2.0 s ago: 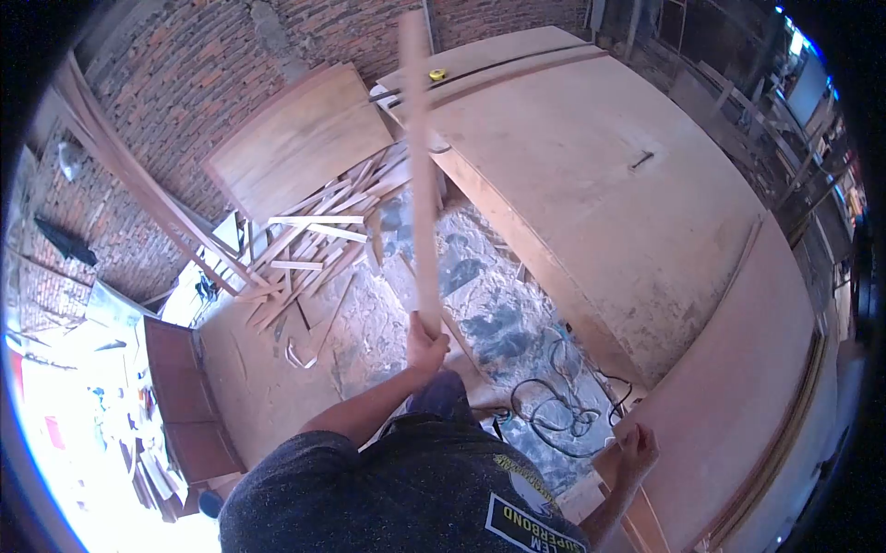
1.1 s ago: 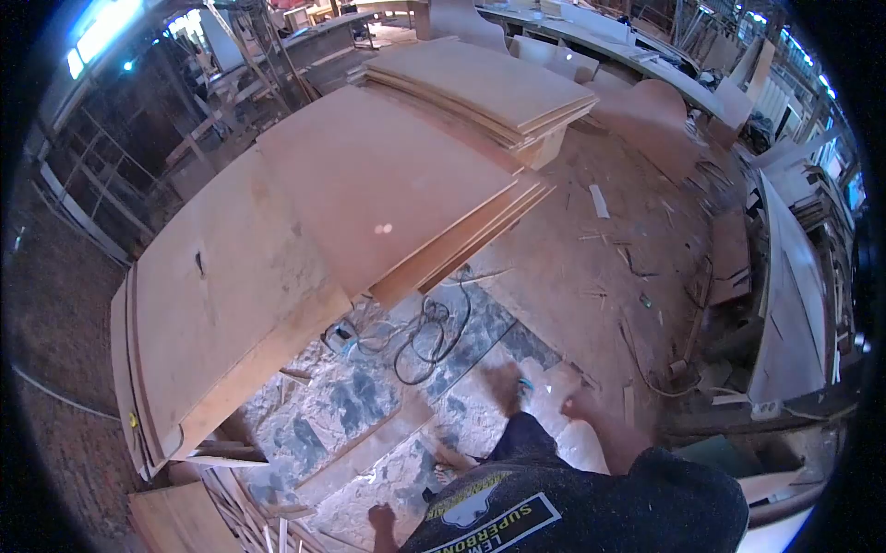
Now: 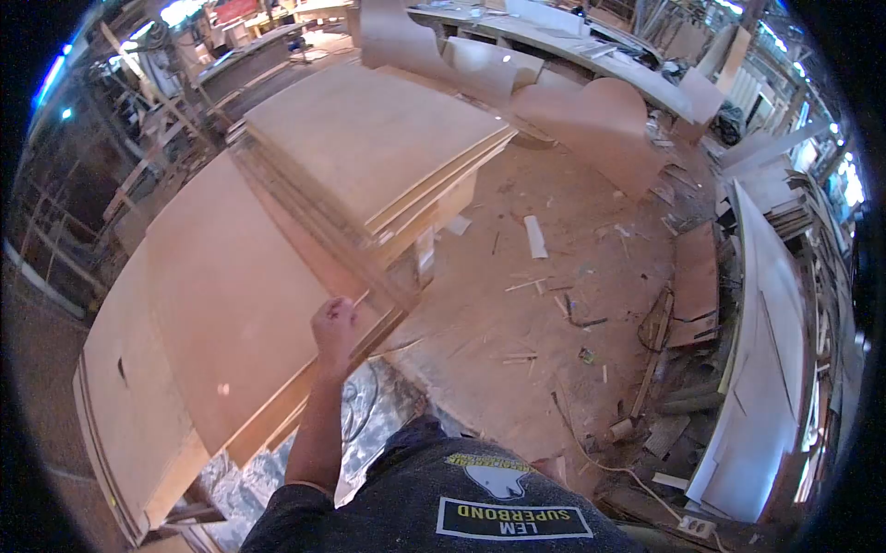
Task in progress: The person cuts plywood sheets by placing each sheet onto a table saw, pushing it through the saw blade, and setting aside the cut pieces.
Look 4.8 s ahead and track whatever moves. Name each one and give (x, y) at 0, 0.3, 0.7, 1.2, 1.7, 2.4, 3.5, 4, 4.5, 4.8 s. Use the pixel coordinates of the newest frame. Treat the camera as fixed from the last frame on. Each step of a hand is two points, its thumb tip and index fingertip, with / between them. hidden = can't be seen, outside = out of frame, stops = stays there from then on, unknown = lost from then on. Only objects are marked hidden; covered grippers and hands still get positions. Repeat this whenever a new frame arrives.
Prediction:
large plywood sheet: (377, 135) (377, 135) (377, 135) (369, 131) (371, 137) (347, 197) (312, 342) (265, 413) (261, 423) (257, 430)
thin pale wood slat: hidden hidden hidden hidden hidden (323, 72) (221, 198) (194, 259) (247, 220) (220, 244)
left hand: (347, 302)/(352, 309) (337, 236)/(340, 246) (337, 219)/(343, 227) (350, 208)/(348, 223) (326, 225)/(324, 236) (282, 329)/(280, 339) outside/(318, 551) (350, 552)/(358, 532) outside outside
right hand: (529, 466)/(529, 467) (544, 432)/(542, 435) (552, 237)/(558, 237) (489, 119)/(496, 115) (490, 133)/(497, 133) (503, 215)/(505, 225) (494, 363)/(500, 370) (410, 507)/(411, 506) (363, 382)/(361, 373) (319, 355)/(309, 358)

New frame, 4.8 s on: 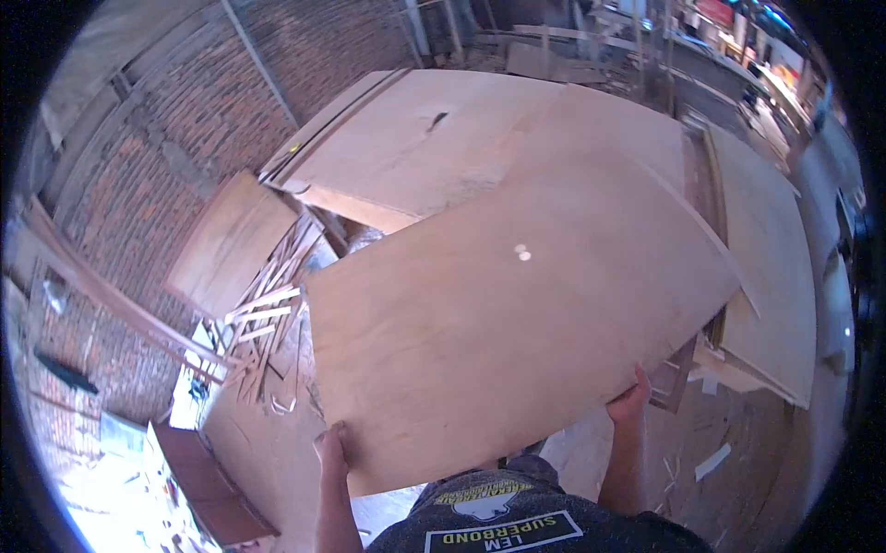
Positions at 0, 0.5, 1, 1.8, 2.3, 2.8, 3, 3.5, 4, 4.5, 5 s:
large plywood sheet: (512, 311) (455, 308) (300, 283) (276, 241) (276, 241) (291, 219) (294, 217) (306, 209) (317, 198) (325, 185) (335, 174)
thin pale wood slat: (699, 225) (645, 201) (432, 155) (350, 134) (324, 136) (348, 130) (354, 128) (364, 123) (381, 115) (389, 109) (397, 99)
left hand: (341, 422)/(343, 435) (302, 407)/(307, 421) (226, 404)/(231, 419) (218, 357)/(222, 367) (229, 346)/(234, 354) (236, 336)/(238, 340) (237, 337)/(238, 342) (246, 326)/(248, 330) (255, 311)/(258, 315) (263, 299)/(266, 302) (270, 287)/(274, 290)
right hand: (637, 366)/(624, 352) (581, 372)/(577, 346) (391, 315)/(391, 294) (337, 231)/(337, 230) (346, 226)/(362, 219) (347, 224)/(367, 211) (345, 222)/(365, 210) (352, 213)/(371, 203) (366, 203)/(381, 190) (368, 190)/(385, 179) (385, 178)/(399, 170)

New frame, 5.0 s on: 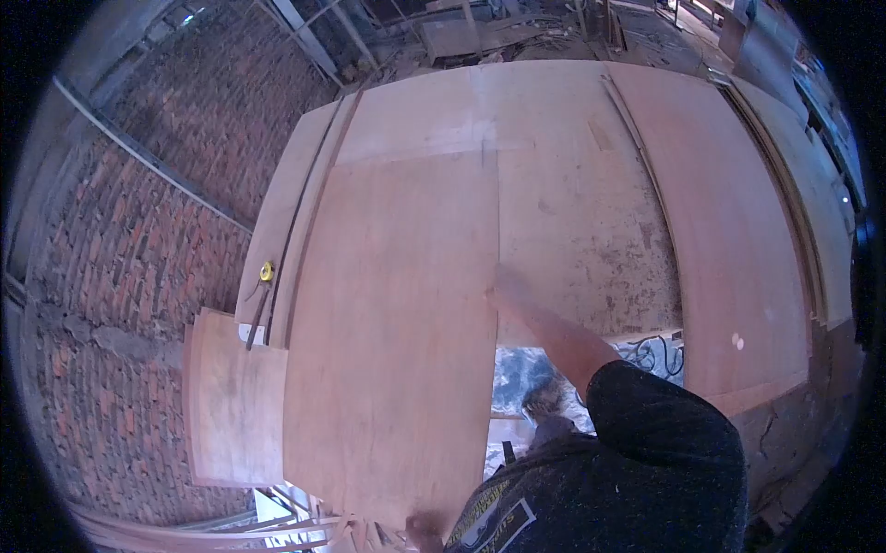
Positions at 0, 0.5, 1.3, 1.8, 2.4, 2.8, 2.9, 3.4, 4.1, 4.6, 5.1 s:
large plywood sheet: (396, 318) (396, 316) (395, 344) (399, 310) (401, 260) (394, 257) (391, 260) (369, 274) (379, 256) (408, 209) (408, 183)
thin pale wood slat: (438, 149) (446, 142) (453, 164) (452, 142) (454, 103) (438, 95) (436, 96) hidden hidden hidden hidden
left hand: (411, 513)/(419, 513) (409, 509)/(422, 510) (431, 510)/(436, 507) (434, 493)/(434, 492) (437, 431)/(433, 431) (443, 398)/(445, 400) (446, 406)/(449, 409) (365, 424)/(341, 393) (365, 404)/(354, 373) (367, 355)/(362, 337) (370, 322)/(365, 301)
right hand: (488, 294)/(498, 269) (490, 324)/(506, 300) (476, 441)/(488, 398) (481, 411)/(500, 371) (481, 337)/(486, 302) (482, 303)/(486, 271) (485, 302)/(494, 269) (466, 441)/(472, 412) (474, 419)/(476, 400) (483, 372)/(488, 351) (498, 325)/(499, 308)

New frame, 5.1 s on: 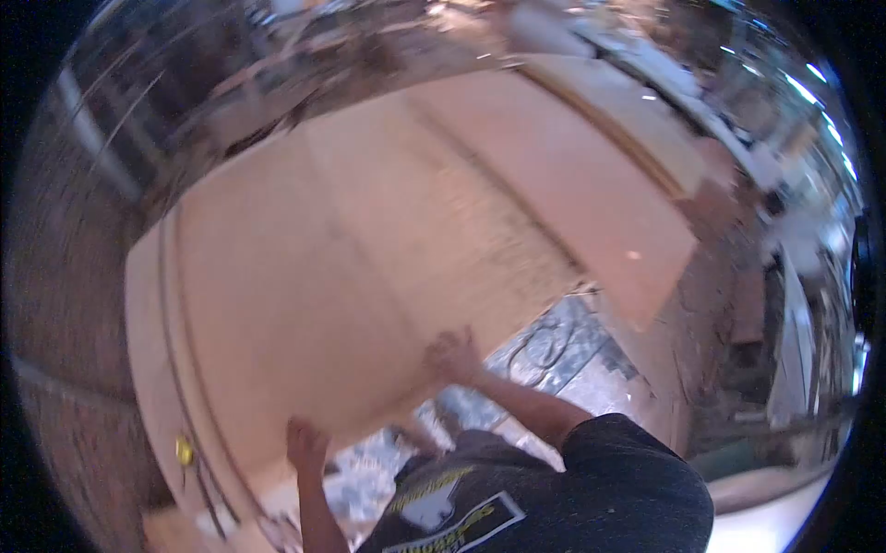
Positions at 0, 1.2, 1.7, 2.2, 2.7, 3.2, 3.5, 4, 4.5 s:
large plywood sheet: (284, 283) (274, 283) (269, 255) (262, 237) (260, 228) (262, 220) (261, 213) (256, 198) (247, 187)
narrow plywood offcut: hidden hidden hidden hidden hidden hidden (321, 186) (317, 174) (316, 153)
left hand: (326, 441)/(308, 424) (323, 417)/(293, 395) (305, 382)/(278, 360) (292, 354)/(267, 333) (284, 337)/(260, 317) (280, 325)/(258, 305) (276, 314)/(254, 295) (269, 292)/(247, 275) (260, 266)/(241, 251)
right hand: (441, 369)/(432, 356) (431, 350)/(425, 341) (407, 312)/(402, 307) (391, 286)/(386, 280) (380, 271)/(378, 266) (374, 263)/(374, 256) (367, 249)/(365, 244) (356, 231)/(354, 227) (357, 197)/(357, 194)

